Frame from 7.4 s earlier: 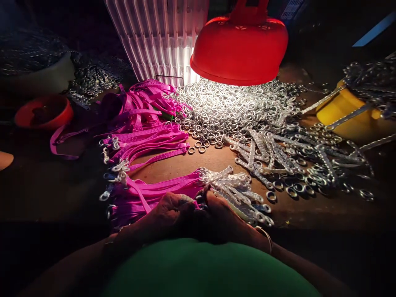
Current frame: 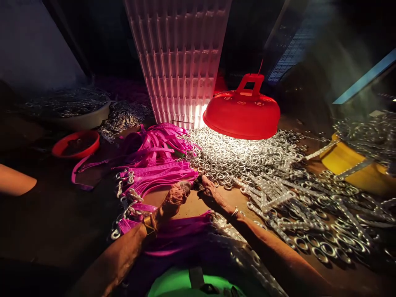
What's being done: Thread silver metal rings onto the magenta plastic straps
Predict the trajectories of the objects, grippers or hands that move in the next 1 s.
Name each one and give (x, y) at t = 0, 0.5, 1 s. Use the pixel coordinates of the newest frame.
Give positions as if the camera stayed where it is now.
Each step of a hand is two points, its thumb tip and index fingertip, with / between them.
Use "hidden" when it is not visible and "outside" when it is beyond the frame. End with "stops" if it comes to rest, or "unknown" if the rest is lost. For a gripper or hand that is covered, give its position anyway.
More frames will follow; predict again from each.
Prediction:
magenta plastic strap: hidden (173, 186) (199, 241)
left hand: (188, 195)/(185, 194) (193, 198)/(189, 202) (201, 236)/(190, 253)

